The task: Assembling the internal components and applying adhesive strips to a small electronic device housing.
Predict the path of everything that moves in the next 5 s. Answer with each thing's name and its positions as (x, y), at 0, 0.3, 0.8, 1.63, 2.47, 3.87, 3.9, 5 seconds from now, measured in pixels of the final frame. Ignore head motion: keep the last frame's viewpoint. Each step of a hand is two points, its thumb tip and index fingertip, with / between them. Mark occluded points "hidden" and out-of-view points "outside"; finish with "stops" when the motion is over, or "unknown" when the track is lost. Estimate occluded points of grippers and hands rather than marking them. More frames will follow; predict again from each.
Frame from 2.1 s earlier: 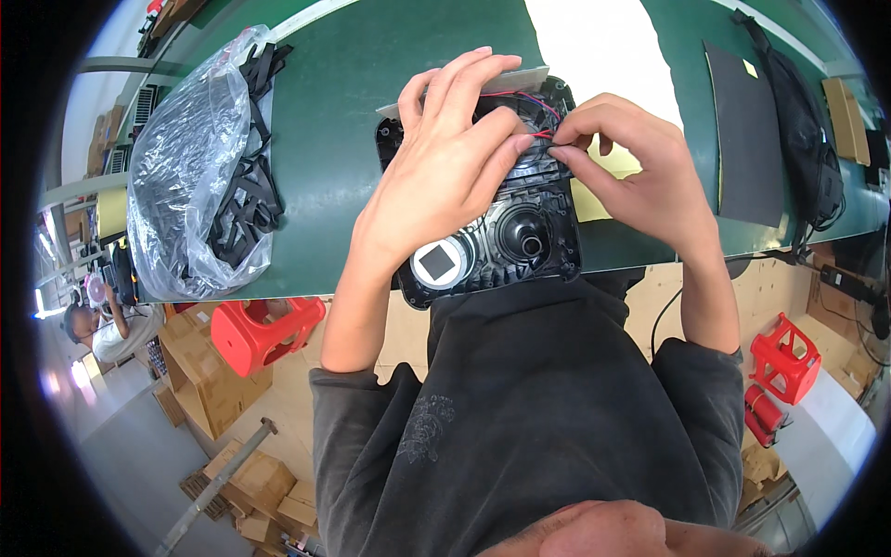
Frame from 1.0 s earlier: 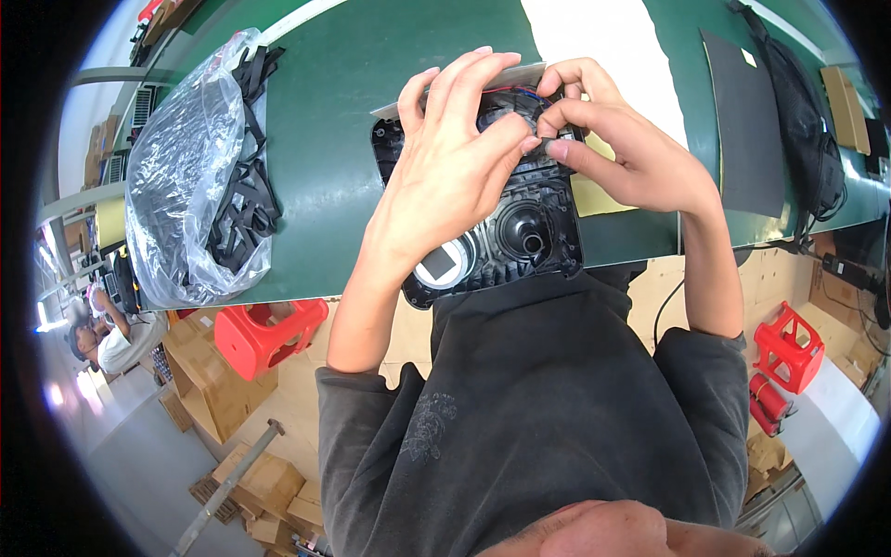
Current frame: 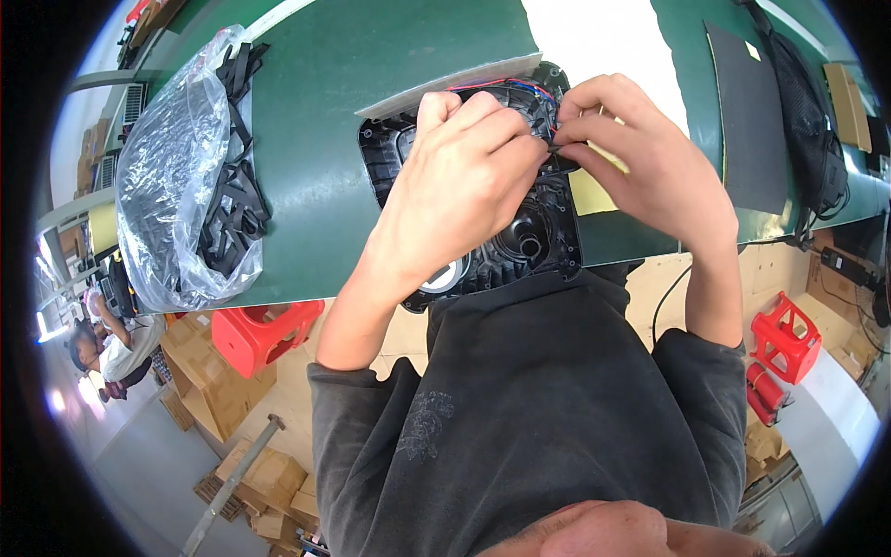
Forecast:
black fabric loop strap: hidden hidden hidden (255, 171) (566, 64) (573, 63) (575, 62) (604, 64)
left hand: (528, 164)/(533, 152) (526, 165)/(537, 153) (487, 163)/(498, 140) (261, 179)/(249, 185) (526, 135)/(533, 116) (528, 121)/(545, 71) (529, 122)/(545, 72) (533, 124)/(560, 84)
right hand: (575, 152)/(570, 134) (583, 155)/(574, 139) (585, 141)/(569, 127) (636, 126)/(625, 106) (590, 60)/(574, 47) (590, 62)/(582, 52) (592, 60)/(583, 51) (625, 65)/(618, 56)

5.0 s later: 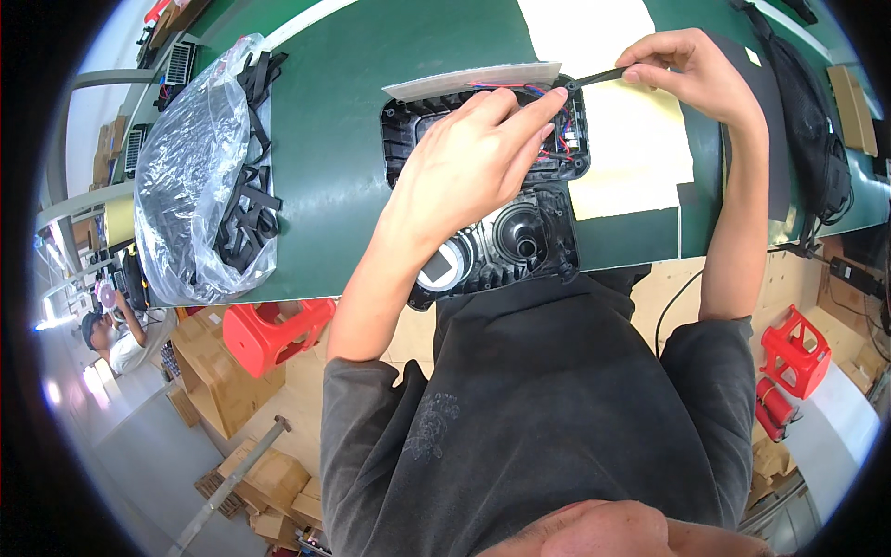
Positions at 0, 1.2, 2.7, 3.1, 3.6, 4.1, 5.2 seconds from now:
black two-part wired speaker housing: (489, 188) (484, 186) (492, 188) (434, 196) (407, 172) (378, 32) outside
black fabric loop strap: (603, 75) (612, 70) (602, 64) (470, 59) (321, 71) hidden hidden
left hand: (535, 134)/(560, 95) (526, 179)/(543, 160) (444, 314)/(420, 236) (469, 301)/(397, 256) (438, 277)/(407, 243) (441, 102)/(409, 82) (200, 61)/(193, 65)
right hand: (625, 76)/(619, 67) (587, 169)/(574, 152) (593, 431)/(617, 442) (614, 373)/(584, 498) (743, 480)/(731, 451) (626, 124)/(623, 92) (616, 142)/(617, 115)

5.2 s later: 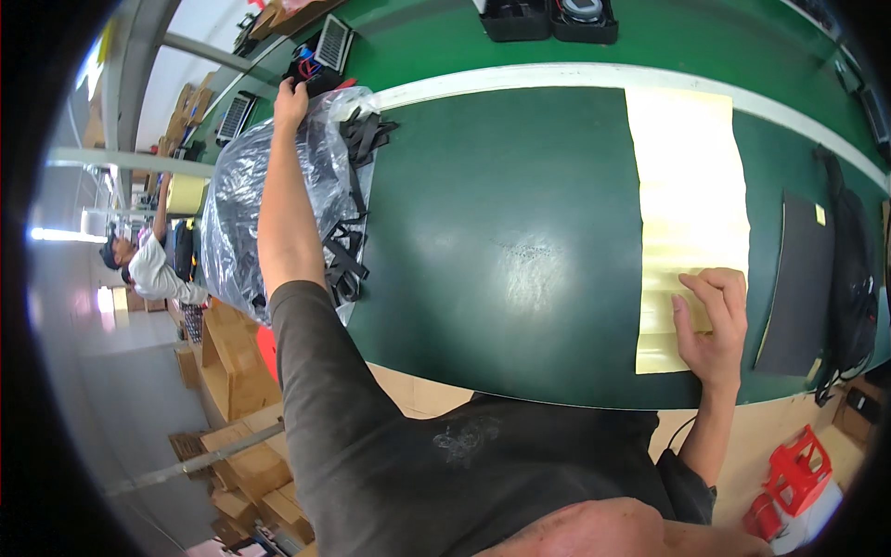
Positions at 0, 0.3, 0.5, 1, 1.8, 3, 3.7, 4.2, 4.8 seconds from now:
black two-part wired speaker housing: (316, 64) (306, 64) (363, 39) (395, 29) (488, 156) (561, 316) (564, 320) (574, 311) (570, 320)
left hand: (308, 76)/(300, 75) (317, 65)/(315, 65) (372, 27)/(370, 36) (384, 29)/(385, 9) (434, 158)/(440, 140) (530, 391)/(554, 313) (588, 256)/(613, 234) (591, 246)/(614, 231) (603, 244)/(619, 231)
right hand: (681, 297)/(689, 277) (679, 295)/(684, 284) (680, 295)/(684, 287) (676, 297)/(682, 289) (669, 303)/(680, 272) (641, 269)/(649, 245) (655, 252)/(654, 239) (659, 235)/(645, 228) (665, 296)/(662, 275)

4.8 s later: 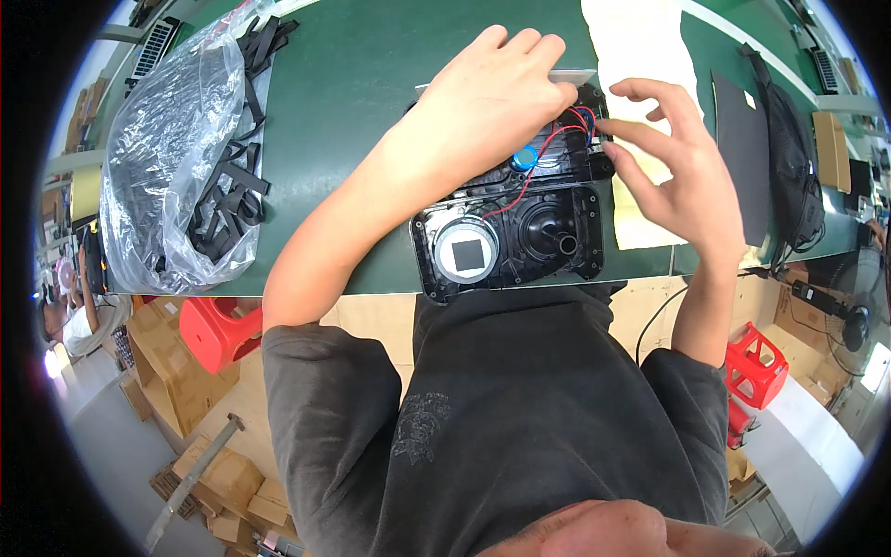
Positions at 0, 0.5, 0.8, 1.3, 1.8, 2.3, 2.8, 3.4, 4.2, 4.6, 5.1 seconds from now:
black two-part wired speaker housing: (511, 189) (510, 191) (509, 191) (508, 181) (528, 176) (527, 175) (523, 172) (515, 173) (524, 175) (515, 175) (514, 175)
small black adhesive foam strip: hidden hidden hidden hidden (703, 230) (688, 234) (692, 240) (701, 242) (691, 249) (596, 171) (581, 143)
left hand: (535, 103)/(550, 89) (551, 111)/(565, 100) (542, 112)/(556, 101) (492, 299)/(495, 172) (540, 167)/(572, 110) (541, 133)/(559, 112) (541, 133)/(561, 110) (555, 142)/(541, 134) (543, 158)/(543, 147) (540, 146)/(539, 137) (538, 150)/(546, 134)
right hand: (615, 146)/(608, 124) (591, 158)/(601, 132) (564, 172)/(587, 126) (558, 178)/(594, 127) (704, 195)/(702, 175) (685, 241)/(695, 225) (692, 250)/(705, 241) (699, 261)/(715, 256) (693, 259)/(708, 248) (603, 179)/(614, 160) (585, 149)/(599, 126)

